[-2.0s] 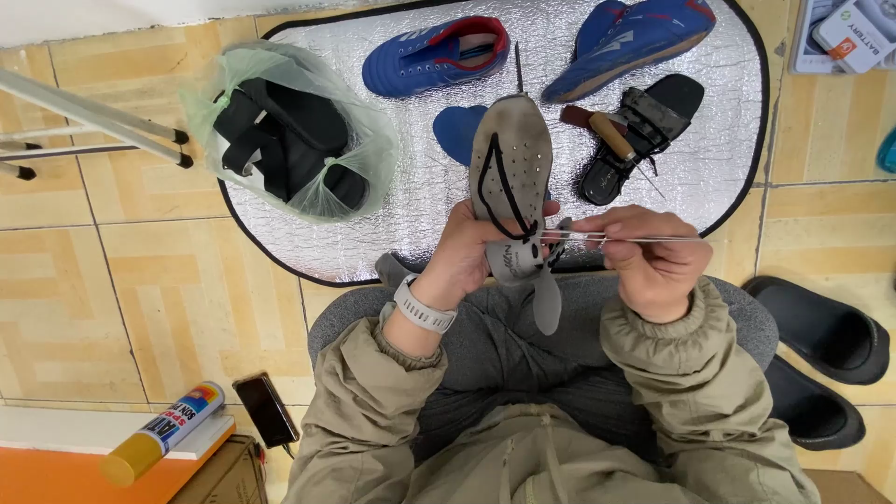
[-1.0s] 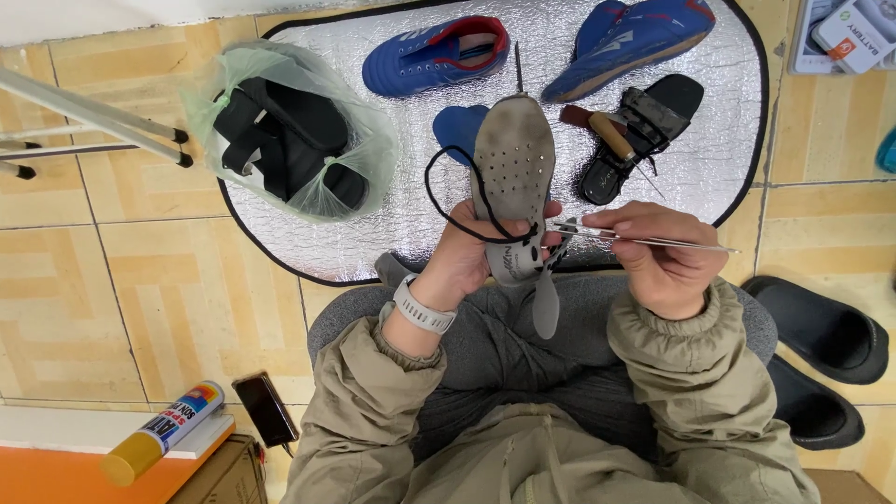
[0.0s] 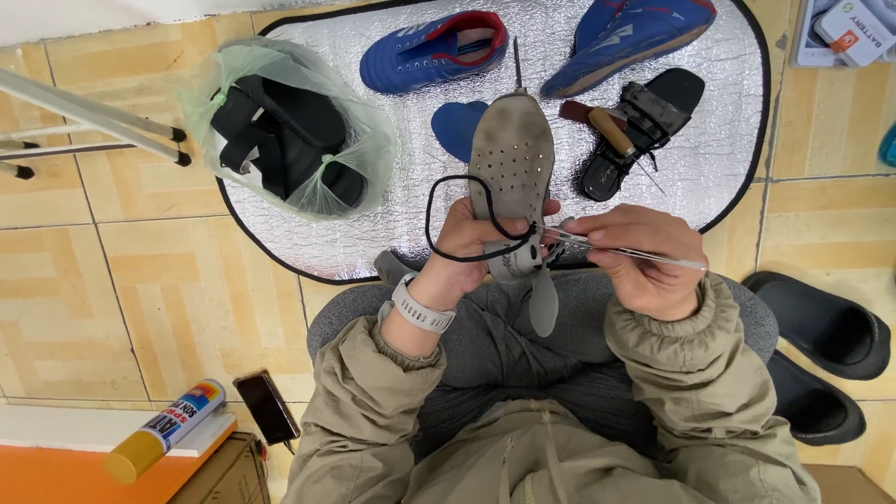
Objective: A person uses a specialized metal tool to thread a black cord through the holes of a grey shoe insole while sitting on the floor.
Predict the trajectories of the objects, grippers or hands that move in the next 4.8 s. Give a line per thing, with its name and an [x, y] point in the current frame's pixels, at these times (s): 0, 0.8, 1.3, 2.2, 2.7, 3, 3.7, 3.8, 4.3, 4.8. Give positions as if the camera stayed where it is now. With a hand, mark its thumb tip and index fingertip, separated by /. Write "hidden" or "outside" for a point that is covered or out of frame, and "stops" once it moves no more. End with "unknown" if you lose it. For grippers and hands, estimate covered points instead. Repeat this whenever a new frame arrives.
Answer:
grey perforated insoles laced together: [512, 189] [481, 174] [503, 181] [516, 243] [519, 250] [527, 251] [527, 226] [523, 225] [531, 199] [522, 229]
metal tweezers: [624, 251] [748, 167] [619, 223] [633, 230] [610, 210] [584, 211] [622, 199] [617, 199] [613, 202] [608, 204]
black cord: [479, 228] [518, 199] [511, 195] [527, 208] [531, 198] [549, 221] [558, 201] [553, 203] [555, 203] [556, 211]
left hand: [530, 216]/[533, 193] [498, 201]/[501, 177] [508, 206]/[500, 187] [520, 225]/[527, 232] [532, 226]/[536, 238] [529, 214]/[552, 226] [524, 226]/[527, 222] [526, 218]/[516, 220] [529, 231]/[517, 201] [539, 249]/[533, 209]
right hand: [587, 250]/[592, 246] [718, 157]/[728, 156] [593, 239]/[591, 223] [616, 241]/[620, 229] [604, 212]/[598, 208] [596, 203]/[587, 203] [615, 194]/[618, 191] [616, 195]/[617, 192] [604, 199]/[607, 194] [601, 201]/[601, 198]

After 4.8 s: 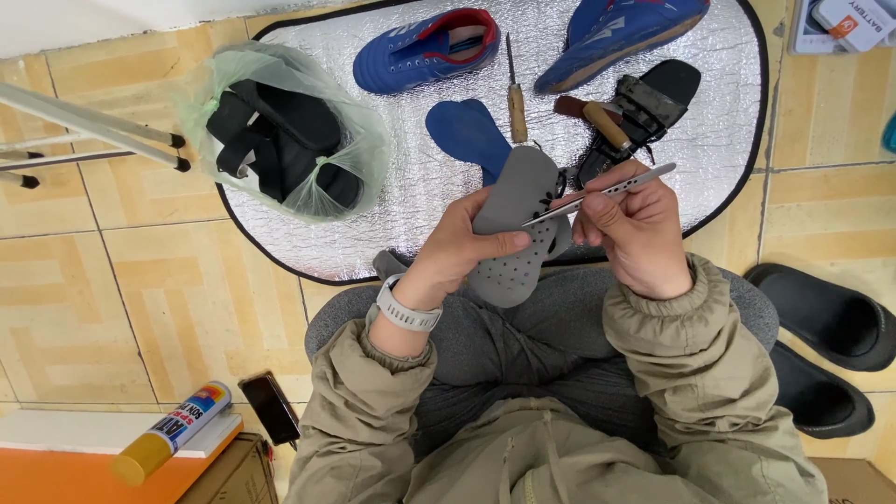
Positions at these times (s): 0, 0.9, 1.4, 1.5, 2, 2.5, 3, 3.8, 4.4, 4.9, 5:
grey perforated insoles laced together: [514, 224] [505, 221] [510, 211] [510, 225] [524, 237] [519, 244] stops
metal tweezers: [599, 196] [626, 194] [613, 189] [613, 190] [603, 185] [618, 193] [613, 192] [621, 192] [625, 188] [606, 195] [609, 194]
black cord: [547, 204] [532, 197] [539, 194] [539, 200] [548, 212] [537, 217] stops
left hand: [531, 244]/[525, 203] [528, 229]/[522, 208] [524, 224]/[486, 143] [522, 224]/[494, 142] [539, 240]/[541, 212] [522, 227]/[530, 209] stops
right hand: [592, 192]/[593, 189] [618, 201]/[624, 193] [601, 194]/[605, 186] [605, 191]/[606, 186] [603, 179]/[597, 178] [611, 199]/[612, 189] [603, 198]/[605, 190] [611, 201]/[611, 192] [620, 191]/[619, 182] [605, 195]/[601, 191] [611, 193]/[603, 188]

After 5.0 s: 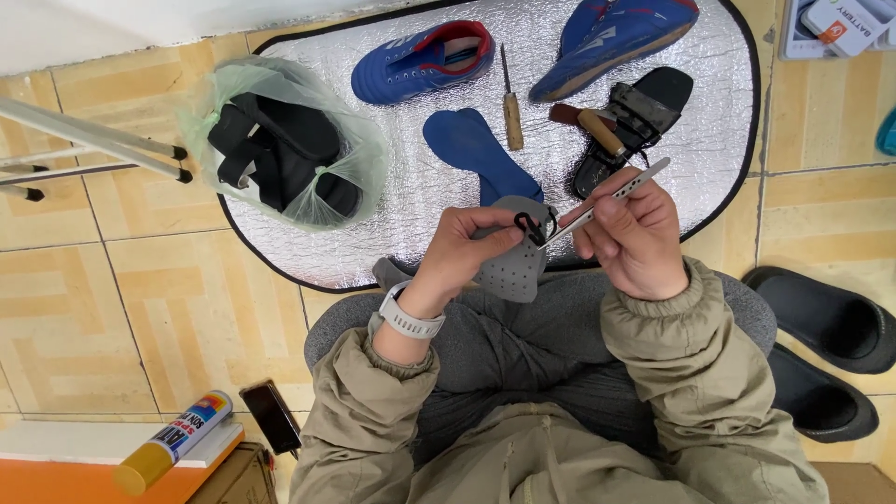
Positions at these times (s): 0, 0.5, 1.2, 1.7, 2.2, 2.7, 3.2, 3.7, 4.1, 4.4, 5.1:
metal tweezers: [605, 203] [610, 202] [629, 193] [662, 182] [602, 205] [646, 182] [603, 203] [626, 187] [603, 200] [622, 181] [631, 176]
black cord: [531, 225] [527, 216] [542, 213] [530, 199] [532, 199] [530, 194] [530, 193] [525, 188] stops
right hand: [607, 201]/[599, 197] [603, 206]/[602, 197] [631, 191]/[628, 185] [645, 183]/[651, 175] [593, 205]/[595, 200] [646, 179]/[647, 176] [593, 205]/[596, 200] [619, 186]/[621, 184] [596, 199]/[597, 196] [617, 177]/[617, 174] [630, 172]/[629, 169]

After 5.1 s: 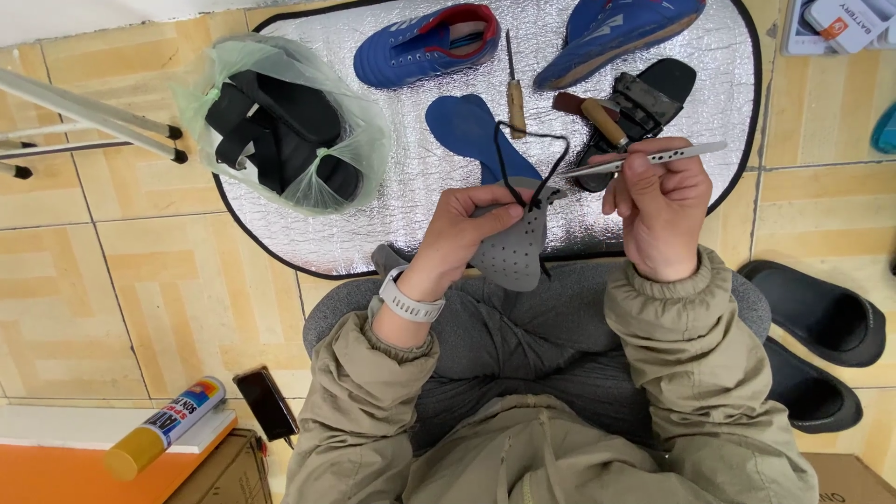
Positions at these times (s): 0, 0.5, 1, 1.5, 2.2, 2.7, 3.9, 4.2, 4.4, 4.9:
grey perforated insoles laced together: [514, 238] [510, 236] [511, 236] [511, 239] [512, 238] [513, 238] [529, 224] [510, 185] stops
metal tweezers: [641, 161] [611, 184] [606, 185] [637, 166] [665, 148] [605, 186] [589, 187] [588, 195] [595, 198] [634, 200]
black cord: [533, 168] [522, 175] [523, 175] [525, 178] [540, 168] [525, 170] [542, 140] [544, 217] [544, 212] [526, 210]
left hand: [519, 211]/[522, 203] [515, 207]/[518, 196] [516, 209]/[520, 196] [520, 210]/[521, 199] [521, 211]/[523, 200] [516, 213]/[528, 205] [459, 190]/[503, 163] [524, 221]/[516, 194] [513, 212]/[518, 197] [496, 195]/[509, 208]
right hand: [640, 157]/[639, 155] [607, 178]/[607, 175] [597, 181]/[598, 178] [641, 161]/[639, 159] [675, 145]/[673, 140] [597, 190]/[597, 178] [582, 204]/[560, 226] [584, 201]/[550, 202] [593, 193]/[553, 198] [664, 206]/[614, 194]

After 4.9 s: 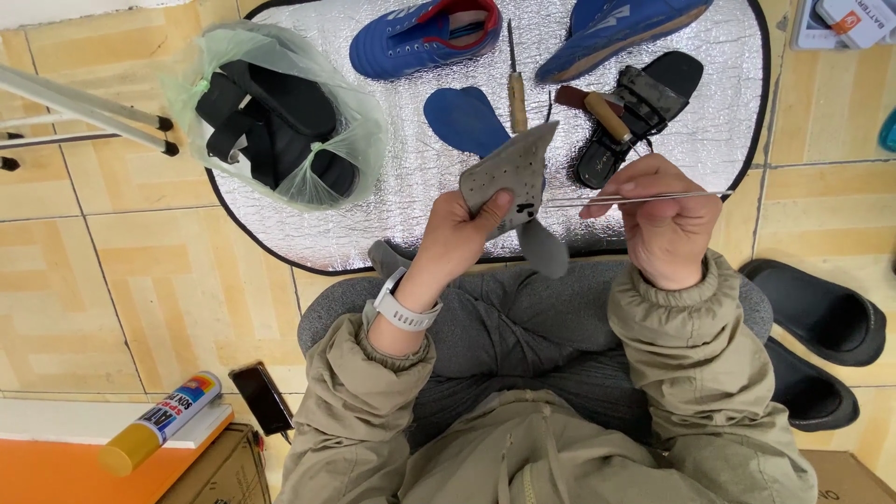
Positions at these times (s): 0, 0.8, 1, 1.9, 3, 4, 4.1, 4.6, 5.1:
grey perforated insoles laced together: [510, 182] [514, 183] [517, 187] [517, 174] [481, 164] [476, 154] [475, 151] [475, 153] [465, 153]
metal tweezers: [638, 199] [601, 199] [604, 199] [626, 196] [547, 250] [552, 244] [544, 245] [563, 235] [581, 237]
black cord: [528, 207] [518, 217] [520, 220] [527, 211] [511, 202] [510, 193] [510, 193] [510, 189] [505, 185]
left hand: [498, 192]/[510, 205] [509, 193]/[500, 230] [511, 196]/[502, 227] [508, 194]/[511, 206] [494, 180]/[507, 185] [488, 178]/[497, 198] [486, 177]/[498, 195] [485, 180]/[494, 197] [483, 171]/[500, 182]
right hand: [668, 205]/[617, 193] [624, 194]/[586, 195] [620, 195]/[592, 196] [624, 198]/[608, 193] [537, 261]/[528, 251] [553, 255]/[537, 242] [545, 245]/[529, 248] [562, 246]/[553, 230] [580, 242]/[579, 227]

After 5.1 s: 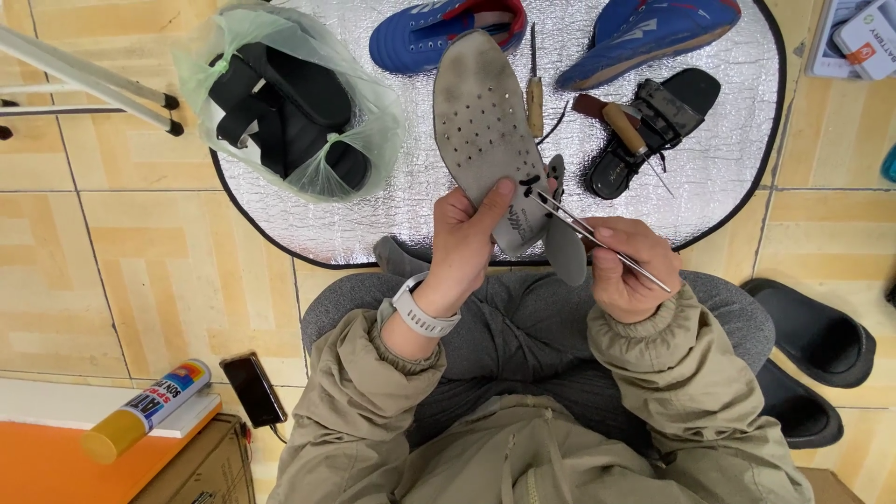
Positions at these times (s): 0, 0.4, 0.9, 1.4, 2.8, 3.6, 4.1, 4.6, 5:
metal tweezers: [602, 242] [597, 239] [596, 238] [606, 208] [607, 227] [613, 224] [594, 233] [607, 207] [595, 228]
left hand: [511, 169]/[525, 182] [512, 179]/[522, 199] [519, 184]/[525, 206] [517, 185]/[522, 211] [503, 174]/[515, 197] [507, 179]/[516, 198] [503, 172]/[513, 192] [506, 183]/[514, 200] [497, 169]/[507, 186]
right hand: [601, 247]/[599, 233] [593, 243]/[594, 232] [598, 240]/[594, 229] [635, 212]/[621, 207] [610, 230]/[600, 219] [622, 225]/[608, 220] [589, 235]/[582, 219] [631, 210]/[616, 205] [594, 231]/[587, 215]

